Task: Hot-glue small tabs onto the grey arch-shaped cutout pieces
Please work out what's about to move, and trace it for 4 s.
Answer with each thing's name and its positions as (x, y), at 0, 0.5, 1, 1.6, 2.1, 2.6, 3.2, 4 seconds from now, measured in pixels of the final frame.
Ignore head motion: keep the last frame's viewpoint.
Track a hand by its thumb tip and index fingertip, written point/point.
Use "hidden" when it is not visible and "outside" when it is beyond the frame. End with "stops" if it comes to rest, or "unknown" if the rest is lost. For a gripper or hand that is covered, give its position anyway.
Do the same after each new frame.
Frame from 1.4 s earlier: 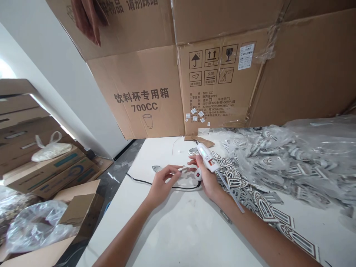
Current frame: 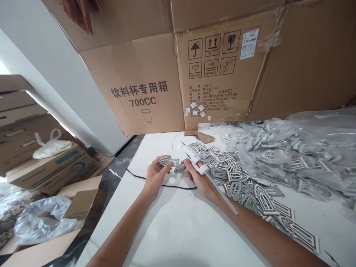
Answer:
white hot glue gun: (195, 159) (187, 166) (185, 167) (186, 168) (186, 167) (187, 169) (185, 171) (184, 172)
grey arch-shaped cutout piece: (169, 161) (162, 157) (163, 158) (164, 158) (163, 158) (160, 155) (159, 156) (164, 157)
left hand: (173, 161)/(171, 159) (166, 157)/(162, 156) (167, 158)/(164, 156) (168, 159)/(164, 158) (168, 159)/(163, 157) (163, 157)/(162, 151) (163, 158)/(159, 155) (167, 158)/(162, 155)
right hand: (186, 160)/(187, 170) (180, 168)/(187, 175) (179, 170)/(183, 176) (182, 171)/(190, 179) (181, 169)/(183, 176) (180, 172)/(181, 178) (179, 172)/(183, 180) (185, 176)/(188, 181)

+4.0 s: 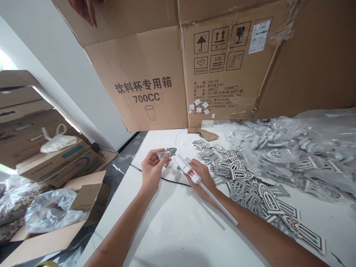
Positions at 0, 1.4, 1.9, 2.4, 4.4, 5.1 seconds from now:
white hot glue gun: (187, 168) (187, 170) (194, 160) (204, 154) (203, 153) (200, 155)
grey arch-shaped cutout piece: (167, 153) (167, 154) (171, 165) (172, 165) (168, 164) (168, 164)
left hand: (170, 154)/(165, 151) (169, 155)/(165, 152) (176, 169)/(172, 164) (181, 168)/(178, 160) (191, 186)/(188, 185) (182, 171)/(187, 173)
right hand: (188, 173)/(190, 177) (188, 172)/(188, 176) (193, 165)/(195, 171) (199, 154)/(201, 161) (195, 154)/(190, 161) (193, 155)/(187, 161)

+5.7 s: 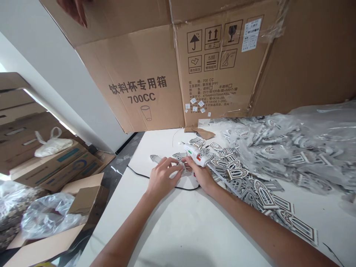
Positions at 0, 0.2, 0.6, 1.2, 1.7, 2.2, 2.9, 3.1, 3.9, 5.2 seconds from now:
white hot glue gun: (196, 154) (196, 154) (197, 158) (185, 163) (185, 163) (185, 163) (185, 163) (185, 164) (182, 167) (182, 169)
grey arch-shaped cutout piece: (184, 166) (183, 166) (178, 163) (166, 154) (168, 155) (168, 155) (163, 152) (160, 151) (160, 157) (161, 158)
left hand: (181, 169)/(183, 170) (183, 169)/(183, 167) (179, 162)/(174, 163) (170, 155)/(167, 151) (171, 157)/(168, 152) (171, 157)/(168, 152) (165, 154)/(162, 149) (163, 153)/(161, 151) (166, 155)/(161, 156) (167, 156)/(162, 157)
right hand: (187, 157)/(183, 159) (187, 156)/(183, 159) (186, 157)/(182, 163) (178, 167)/(180, 177) (179, 166)/(184, 176) unknown

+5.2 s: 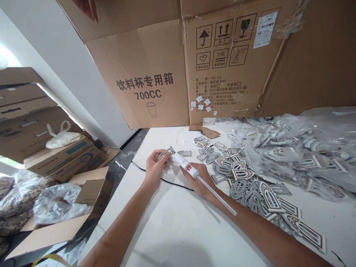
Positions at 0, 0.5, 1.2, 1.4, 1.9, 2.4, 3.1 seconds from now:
white hot glue gun: (186, 165) (186, 165) (186, 166) (187, 166) (186, 166) (188, 162) (202, 149)
grey arch-shaped cutout piece: (166, 154) (166, 154) (166, 154) (167, 154) (166, 155) (163, 152) (172, 159)
left hand: (172, 153)/(167, 153) (172, 152)/(167, 153) (172, 153)/(167, 154) (172, 153)/(167, 153) (173, 152)/(167, 153) (168, 151)/(163, 150) (172, 162)/(171, 155)
right hand: (184, 167)/(191, 178) (183, 167)/(191, 177) (183, 167)/(189, 180) (183, 167)/(190, 179) (183, 166)/(189, 179) (183, 165)/(187, 176) (199, 153)/(199, 150)

